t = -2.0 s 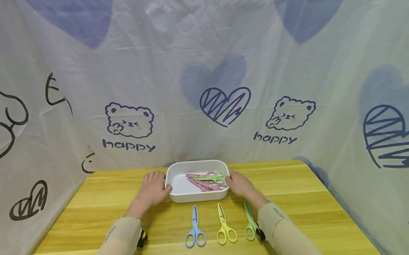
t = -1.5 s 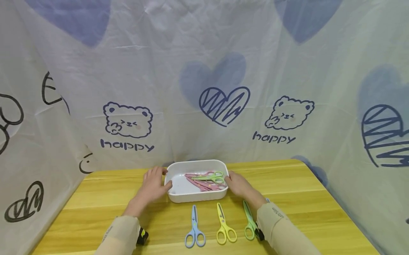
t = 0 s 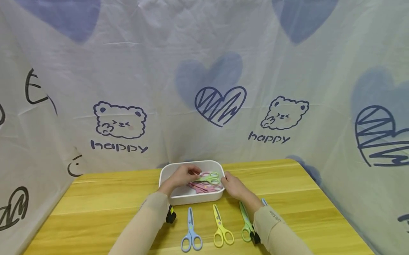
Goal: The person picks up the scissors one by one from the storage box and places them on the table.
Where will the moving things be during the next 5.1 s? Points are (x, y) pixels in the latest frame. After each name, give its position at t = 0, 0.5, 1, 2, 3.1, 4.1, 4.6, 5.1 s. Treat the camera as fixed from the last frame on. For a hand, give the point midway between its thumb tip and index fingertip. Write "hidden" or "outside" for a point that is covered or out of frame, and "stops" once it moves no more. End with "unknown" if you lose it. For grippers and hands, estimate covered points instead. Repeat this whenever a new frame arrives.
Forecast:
light green scissors: (208, 178) (207, 179) (206, 181) (206, 177) (202, 176) (185, 182) (179, 202) (166, 223)
left hand: (199, 172) (196, 177) (195, 178) (196, 175) (192, 169) (174, 175) (168, 188) (160, 204)

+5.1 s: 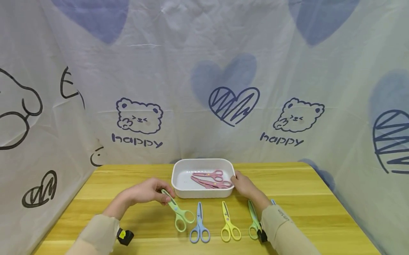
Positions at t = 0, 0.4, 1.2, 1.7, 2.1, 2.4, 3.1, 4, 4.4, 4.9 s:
light green scissors: (178, 212) (170, 221) (172, 221) stops
left hand: (172, 196) (168, 202) (171, 202) (175, 201) (176, 200) (176, 199) (177, 199) (176, 196) (172, 184) (172, 167)

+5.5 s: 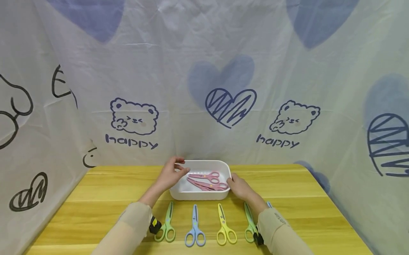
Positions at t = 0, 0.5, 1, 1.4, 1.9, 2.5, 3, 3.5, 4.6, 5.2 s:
pink scissors: (210, 186) (210, 186) (210, 186) (210, 186) (213, 185) (212, 184) (211, 183) (210, 180) (202, 178) (195, 179)
left hand: (186, 162) (200, 170) (204, 178) (208, 181) (208, 181) (208, 181) (207, 180) (204, 178) (194, 174) (186, 176)

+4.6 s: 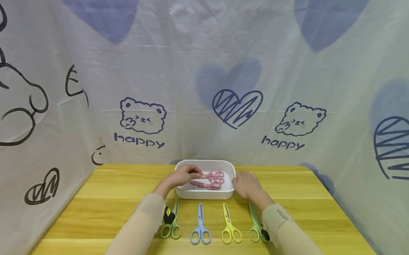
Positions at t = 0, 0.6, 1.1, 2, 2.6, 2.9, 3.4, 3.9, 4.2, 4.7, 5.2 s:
pink scissors: (208, 177) (202, 178) (194, 184) (169, 198) (155, 204) (151, 210) (149, 213) (149, 215) (149, 216) stops
left hand: (200, 173) (192, 175) (185, 180) (163, 193) (150, 199) (146, 203) (146, 208) (147, 208) (148, 208) (148, 211) (149, 205)

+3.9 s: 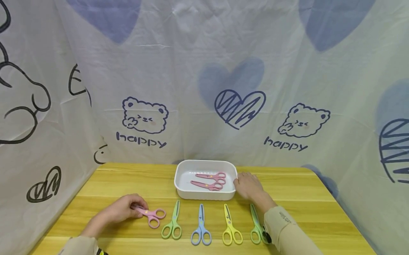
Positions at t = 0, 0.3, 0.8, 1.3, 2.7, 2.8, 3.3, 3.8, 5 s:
pink scissors: (150, 215) (150, 216) (151, 218) (150, 218) (146, 224) (146, 224) (147, 223) (152, 226) (152, 226)
left hand: (148, 208) (149, 208) (149, 210) (150, 204) (155, 209) (156, 209) (156, 209) (160, 194) (190, 169)

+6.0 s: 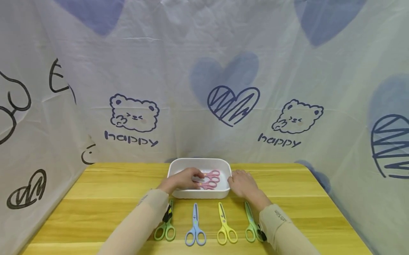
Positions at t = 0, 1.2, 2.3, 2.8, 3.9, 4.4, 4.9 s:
pink scissors: (204, 185) (205, 183) (203, 182) (200, 179) (190, 175) (184, 175) (174, 178)
left hand: (201, 180) (199, 182) (198, 178) (196, 175) (187, 173) (180, 173) (172, 175)

